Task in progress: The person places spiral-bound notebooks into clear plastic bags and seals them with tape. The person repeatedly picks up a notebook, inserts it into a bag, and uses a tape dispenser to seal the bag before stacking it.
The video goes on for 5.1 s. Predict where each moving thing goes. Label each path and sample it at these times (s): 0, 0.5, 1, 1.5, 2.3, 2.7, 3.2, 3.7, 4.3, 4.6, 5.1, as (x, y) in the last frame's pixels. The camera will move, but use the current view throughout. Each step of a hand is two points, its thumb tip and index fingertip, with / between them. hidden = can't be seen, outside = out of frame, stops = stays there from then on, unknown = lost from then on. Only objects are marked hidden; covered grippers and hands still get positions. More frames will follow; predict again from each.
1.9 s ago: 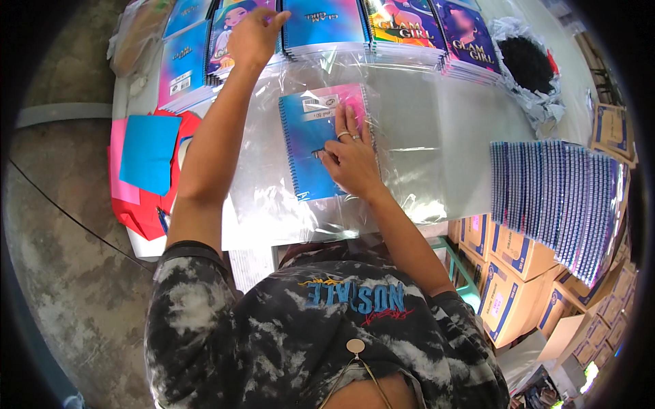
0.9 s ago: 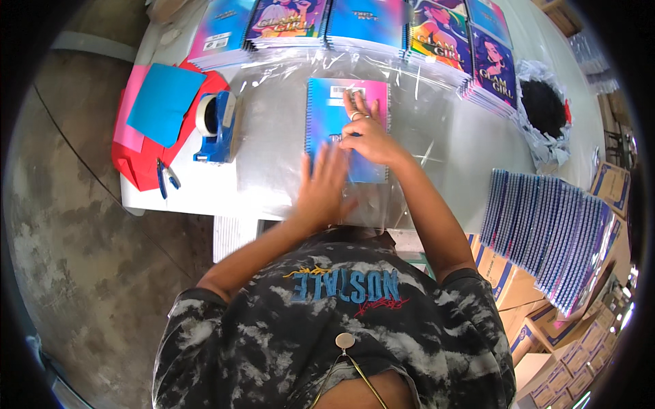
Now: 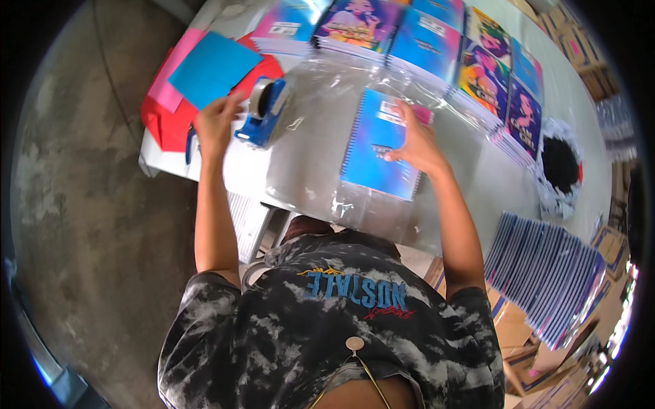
bundle of spiral notebooks: (387, 144) (382, 140) (399, 131) (409, 134) (397, 126) (394, 127) (394, 124) (394, 122) (394, 125) stops
clear plastic wrap: (385, 151) (378, 147) (391, 137) (397, 141) (384, 139) (387, 139) (386, 139) (388, 131) (386, 134) (387, 132) (387, 139)
blue tape dispenser: (262, 110) (262, 110) (262, 110) (262, 110) (262, 110) (262, 112) (280, 99) (268, 104) stops
left hand: (247, 103)/(252, 107) (367, 119)/(348, 106) (359, 124)/(350, 95) (402, 116)/(389, 66) (326, 141)/(334, 119) (235, 125)/(245, 133) (273, 99)/(266, 105) (382, 146)/(384, 167) (375, 167)/(377, 174) (391, 154)/(386, 169) (335, 147)/(320, 159)
right hand: (389, 155)/(401, 102) (396, 139)/(437, 119) (433, 124)/(446, 107) (397, 150)/(401, 126) (405, 143)/(405, 143) (405, 144)/(408, 149) (402, 143)/(407, 148) (403, 144)/(403, 147) (400, 144)/(402, 148) (400, 147)/(400, 147) (408, 157)/(392, 130)

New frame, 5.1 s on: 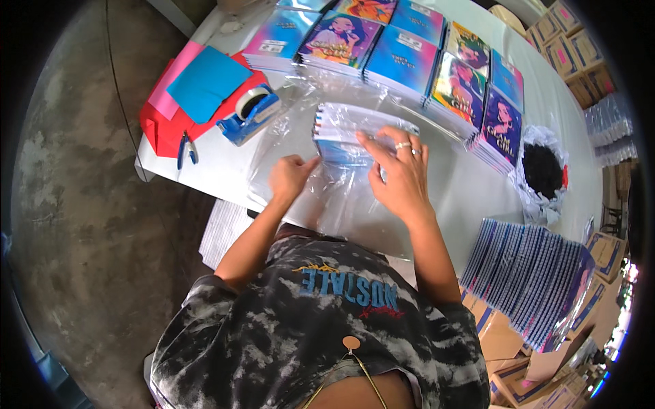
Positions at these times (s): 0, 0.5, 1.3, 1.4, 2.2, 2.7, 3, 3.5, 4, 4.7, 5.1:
bundle of spiral notebooks: (363, 133) (356, 132) (361, 131) (364, 128) (350, 141) (350, 141) (350, 141) (350, 141) (350, 141) (350, 141) (385, 133)
clear plastic wrap: (358, 146) (341, 146) (357, 138) (361, 135) (368, 146) (368, 146) (368, 146) (368, 146) (368, 146) (368, 146) (385, 136)
blue tape dispenser: (250, 113) (243, 116) (231, 119) (231, 119) (247, 133) (246, 137) (255, 137) (247, 137) (249, 128) (242, 128) (242, 128)
left hand: (314, 156)/(300, 168) (244, 139)/(220, 124) (345, 145)/(336, 92) (345, 140)/(339, 90) (246, 158)/(231, 134) (249, 152)/(239, 132) (257, 159)/(248, 140) (266, 159)/(252, 137) (269, 136)/(261, 131) (215, 181)/(216, 181) (349, 138)/(339, 88)
right hand: (377, 161)/(359, 135) (350, 152)/(349, 107) (387, 160)/(422, 120) (391, 153)/(419, 120) (287, 173)/(280, 153) (285, 127)/(281, 107) (288, 133)/(280, 116) (279, 141)/(273, 123) (280, 141)/(271, 124) (319, 168)/(310, 149) (360, 160)/(371, 130)

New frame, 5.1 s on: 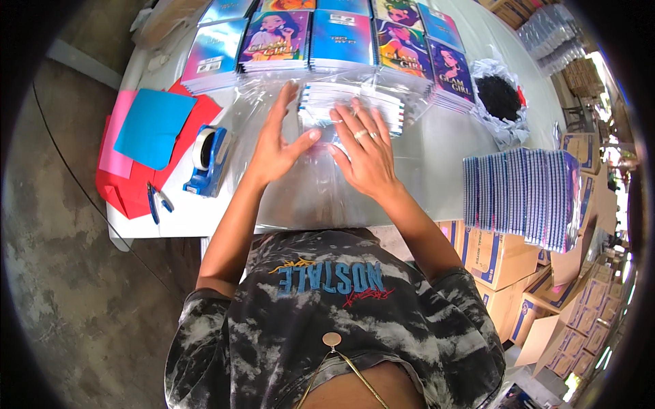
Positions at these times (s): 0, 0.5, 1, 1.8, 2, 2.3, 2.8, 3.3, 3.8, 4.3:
bundle of spiral notebooks: (350, 115) (347, 115) (345, 108) (348, 113) (337, 112) stops
clear plastic wrap: (350, 118) (349, 110) (348, 103) (343, 111) (338, 112) (333, 127) (331, 128) (333, 129) (332, 125) (336, 119)
blue tape dispenser: (209, 160) (209, 160) (209, 160) (209, 160) (209, 160) (209, 160) (208, 121) stops
left hand: (315, 131)/(289, 86) (254, 59)/(263, 43) (332, 124)/(333, 105) (345, 99)/(348, 87) (330, 136)/(347, 129) (188, 182)/(163, 156) (215, 140)/(199, 137) (198, 119)/(200, 122) (201, 164)/(204, 167) (320, 129)/(327, 150)
right hand: (333, 148)/(334, 116) (311, 178)/(303, 149) (381, 116)/(413, 99) (347, 127)/(349, 107) (352, 126)/(354, 110) (358, 129)/(355, 129) (354, 124)/(355, 132) (353, 124)/(350, 128) (350, 124)/(348, 131) (348, 129)/(348, 131)

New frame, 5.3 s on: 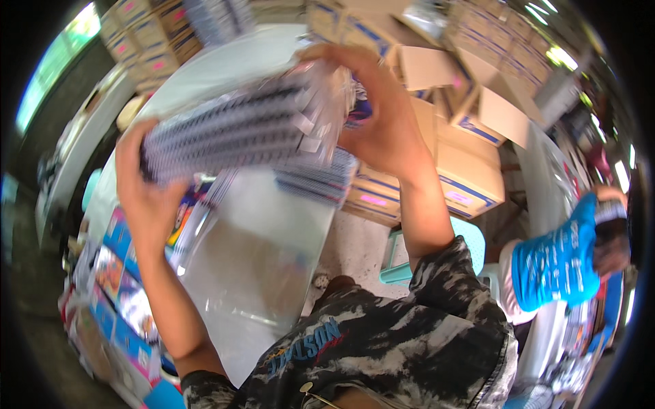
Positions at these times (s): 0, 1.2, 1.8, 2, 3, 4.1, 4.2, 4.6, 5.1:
bundle of spiral notebooks: (246, 125) (287, 71) stops
clear plastic wrap: (246, 125) (311, 69) stops
purple Glam Girl notebook with blue back: hidden (187, 170) (125, 283) (114, 351) (189, 284) stops
violet Glam Girl notebook: (149, 257) (149, 257) (149, 257) (149, 257) (142, 316) (219, 324) (219, 324) hidden hidden
pink and blue Glam Girl notebook: (133, 343) (133, 343) (133, 343) (133, 343) (133, 343) (119, 329) (114, 328) (228, 320) (233, 320)
left hand: (184, 178)/(150, 133) (214, 162)/(185, 153) (130, 322)/(130, 306) (138, 371)/(132, 358) (153, 343)/(150, 340) (125, 342)/(121, 340) (108, 344)/(103, 339) (190, 296)/(180, 284) (94, 308)/(81, 313)
right hand: (304, 137)/(290, 68) (384, 139)/(402, 121) (197, 187)/(201, 170) (199, 177)/(199, 171) (145, 271)/(144, 247) (228, 300)/(210, 281) (222, 292)/(209, 272) (138, 234)/(134, 222) (122, 249)/(120, 230)

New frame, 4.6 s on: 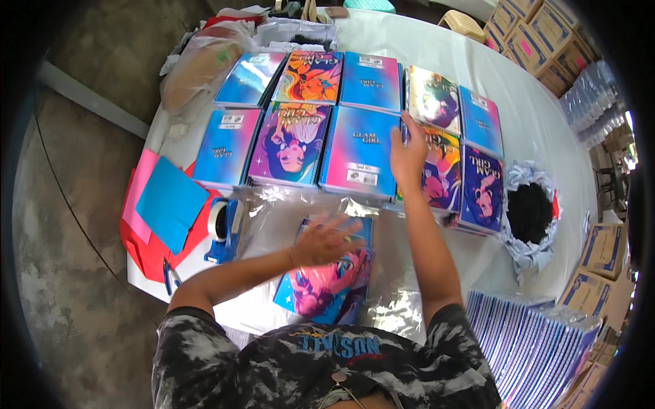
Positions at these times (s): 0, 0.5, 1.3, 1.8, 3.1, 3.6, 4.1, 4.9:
stack of assorted spiral notebooks: hidden hidden (326, 265) (326, 265) (334, 275) (319, 257) (311, 270) (350, 304)
left hand: (338, 231)/(349, 216) (241, 66)/(222, 48) (296, 113)/(293, 92) (292, 84)/(292, 82) (305, 251)/(296, 220) (294, 254)/(279, 237) (282, 274)/(272, 245) (324, 332)/(304, 247)
right hand: (393, 130)/(403, 114) (345, 85)/(365, 73) (388, 222)/(396, 214) (444, 97)/(461, 95) (452, 175)/(469, 158) (349, 262)/(368, 253) (328, 306)/(350, 267) (361, 333)/(384, 286)

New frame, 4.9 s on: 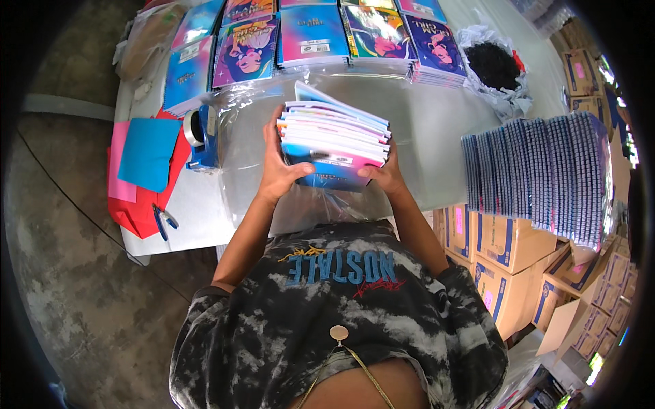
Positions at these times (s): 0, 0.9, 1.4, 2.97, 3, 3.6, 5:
stack of assorted spiral notebooks: (334, 143) (335, 172) (306, 138) (309, 141) (309, 141) (309, 141) (315, 147)
clear plastic sheet: (317, 153) (317, 153) (317, 153) (319, 153) (320, 152) (328, 155) (314, 95)
left hand: (313, 171)/(273, 107) (320, 200)/(310, 176) (290, 158)/(268, 160) (233, 146)/(232, 146) (238, 150)/(237, 150) (267, 148)/(263, 159) (305, 49)/(295, 46)
right hand: (357, 176)/(365, 126) (339, 189)/(351, 154) (329, 140)/(353, 150) (405, 129)/(406, 127) (406, 129)/(409, 126) (394, 131)/(413, 122) (306, 152)/(316, 154)

